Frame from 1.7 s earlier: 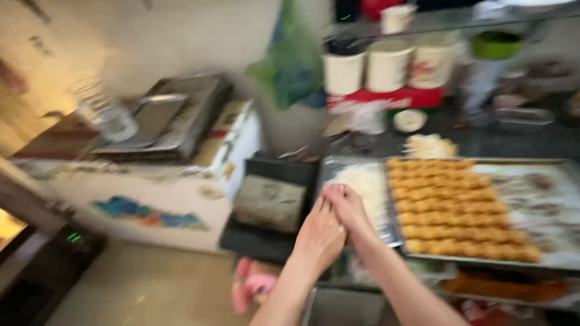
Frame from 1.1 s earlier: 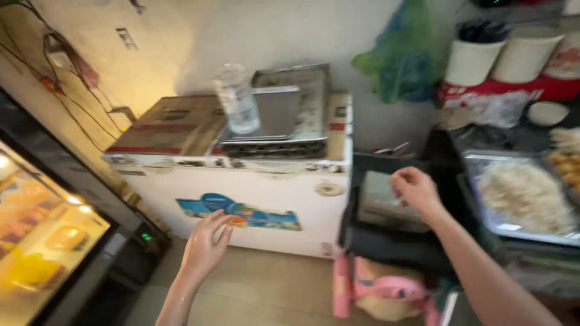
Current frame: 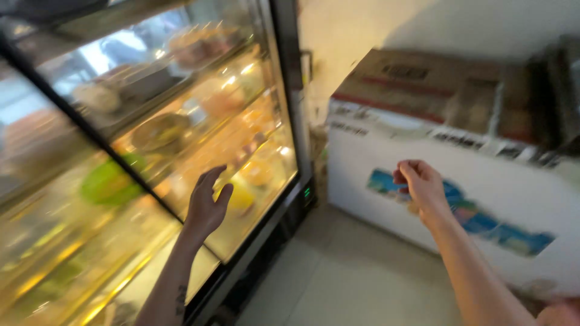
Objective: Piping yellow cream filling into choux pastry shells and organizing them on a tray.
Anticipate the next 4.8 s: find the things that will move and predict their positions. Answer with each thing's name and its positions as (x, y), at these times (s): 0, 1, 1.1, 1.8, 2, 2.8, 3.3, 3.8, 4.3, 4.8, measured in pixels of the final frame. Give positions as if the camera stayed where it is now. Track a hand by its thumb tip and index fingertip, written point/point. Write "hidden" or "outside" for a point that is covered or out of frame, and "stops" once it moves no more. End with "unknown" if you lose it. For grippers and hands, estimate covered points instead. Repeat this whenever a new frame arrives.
sliding glass fridge door: (72, 226) (25, 229) (24, 235) (100, 221) (142, 208) (118, 207) (74, 225) (47, 256) (47, 256) hidden
left hand: (230, 187)/(226, 168) outside outside (59, 307)/(38, 296) (94, 255)/(72, 246) outside outside outside/(180, 325) outside outside
right hand: (405, 163)/(402, 164) (172, 237)/(168, 236) (168, 240)/(166, 240) (86, 287)/(85, 283) (119, 257)/(114, 261) (93, 265)/(81, 280) (35, 309)/(30, 324) (148, 299)/(144, 293) outside outside

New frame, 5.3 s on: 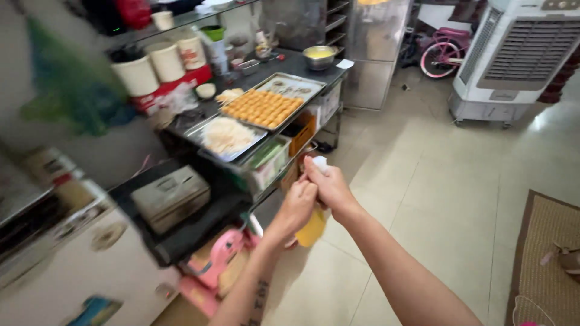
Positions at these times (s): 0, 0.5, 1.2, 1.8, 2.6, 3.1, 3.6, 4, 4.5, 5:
piping bag of yellow cream: (311, 225) (354, 142) (336, 80) (317, 51) (289, 47) (287, 44) (289, 41) (289, 42) (271, 55) (257, 65)
left hand: (321, 188)/(328, 204) (356, 124)/(354, 133) (329, 72)/(338, 77) (310, 42)/(305, 45) (271, 43)/(282, 43) (271, 43)/(281, 40) (273, 38)/(284, 37) (276, 29)/(287, 30) (258, 50)/(268, 53) (240, 64)/(252, 62)
right hand: (308, 160)/(301, 182) (346, 98)/(344, 117) (351, 41)/(346, 45) (323, 52)/(318, 55) (302, 46)/(300, 50) (300, 43)/(299, 41) (301, 40)/(299, 41) (296, 48)/(297, 51) (275, 87)/(272, 89) (260, 104)/(257, 103)

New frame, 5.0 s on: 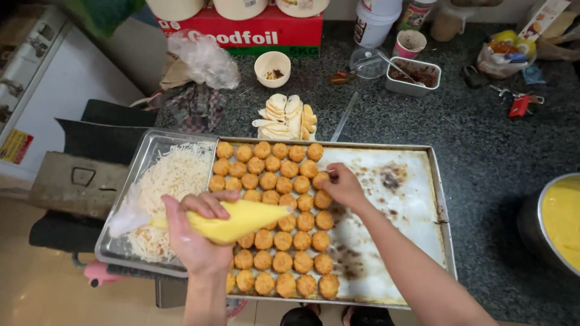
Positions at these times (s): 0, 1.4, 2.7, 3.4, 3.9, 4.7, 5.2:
piping bag of yellow cream: (234, 220) (467, 209) (505, 246) (492, 236) (374, 213) (376, 166) (379, 160)
golden choux pastry: (322, 180) (505, 196) (463, 207) (465, 205) (434, 159) (422, 159) (422, 159)
left hand: (161, 199)/(205, 218) (389, 161)/(442, 210) (473, 211)/(487, 250) (454, 196)/(491, 233) (304, 184)/(355, 202) (366, 142)/(355, 130) (215, 116)/(184, 88)
right hand: (320, 184)/(328, 170) (522, 202)/(481, 172) (481, 209)/(440, 195) (486, 209)/(443, 187) (428, 166)/(439, 151) (378, 189)/(367, 163) (375, 175)/(377, 157)

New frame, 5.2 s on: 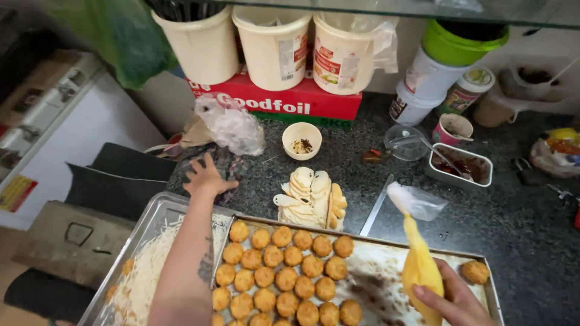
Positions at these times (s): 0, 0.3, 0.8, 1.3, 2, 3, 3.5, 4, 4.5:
piping bag of yellow cream: (421, 272) (432, 270) (423, 282) outside outside outside outside outside outside
dark patterned cloth: (216, 170) (219, 162) (114, 257) hidden hidden hidden hidden hidden hidden
golden choux pastry: hidden hidden hidden hidden hidden (349, 319) outside outside outside
left hand: (236, 186)/(208, 154) (213, 167)/(214, 158) (106, 301)/(125, 270) unknown
right hand: (419, 293)/(418, 264) (430, 287)/(427, 265) (430, 292)/(420, 274) outside outside (339, 320)/(344, 288) outside/(469, 288) outside/(502, 317) outside

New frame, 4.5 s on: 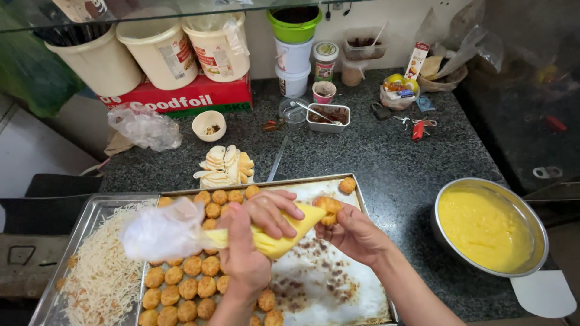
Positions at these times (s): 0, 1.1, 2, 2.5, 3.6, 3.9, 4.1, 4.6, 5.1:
piping bag of yellow cream: (272, 234) (284, 242) (273, 247) (234, 225) (144, 244) (168, 241) (204, 239) (267, 243) (294, 252)
golden choux pastry: (326, 210) (328, 215) (335, 214) (374, 195) (351, 200) stops
golden choux pastry: (265, 256) (265, 256) (265, 256) (265, 256) (270, 228) (303, 205) (316, 206) (338, 216) (336, 219)
left hand: (234, 207)/(273, 235) (257, 217)/(289, 249) (236, 218)/(275, 247) (169, 201)/(211, 220) (61, 230)/(111, 240) (84, 224)/(131, 240) (121, 214)/(168, 234) (188, 216)/(240, 239) (261, 230)/(299, 252)
right hand: (339, 213)/(317, 206) (343, 217)/(316, 207) (350, 218)/(322, 202) (367, 201)/(377, 187) (275, 241)/(271, 220) (309, 215)/(302, 189) (328, 215)/(315, 188) (350, 218)/(329, 196) (349, 220)/(327, 212)

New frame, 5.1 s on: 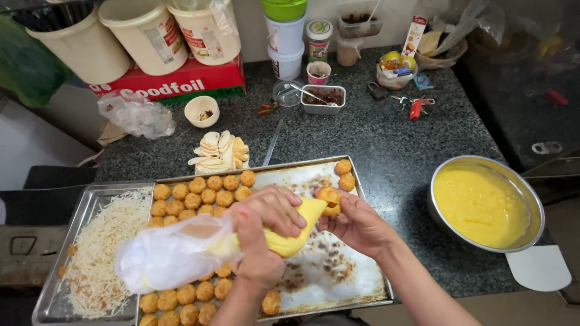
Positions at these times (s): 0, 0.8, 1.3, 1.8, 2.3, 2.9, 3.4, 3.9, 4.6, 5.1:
piping bag of yellow cream: (279, 233) (283, 240) (242, 227) (207, 235) (167, 242) (152, 250) (227, 241) (294, 268) (271, 283) (265, 286)
golden choux pastry: (328, 200) (328, 207) (378, 191) (353, 201) stops
golden choux pastry: (259, 261) (259, 261) (259, 261) (259, 261) (259, 261) (265, 242) (340, 202) (356, 219) (323, 223) (320, 223)
left hand: (245, 211)/(285, 233) (241, 217)/(283, 246) (187, 206)/(235, 222) (135, 214)/(179, 227) (88, 230)/(147, 234) (61, 244)/(119, 248) (130, 236)/(189, 235) (198, 252)/(267, 265) (230, 275)/(281, 285) (237, 270)/(272, 291)
right hand: (341, 202)/(320, 195) (341, 206)/(318, 196) (369, 202)/(376, 182) (349, 206)/(355, 191) (272, 248)/(269, 233) (261, 250)/(266, 234) (352, 204)/(333, 186) (373, 211)/(344, 209) (340, 219)/(315, 209) (336, 218)/(311, 210)

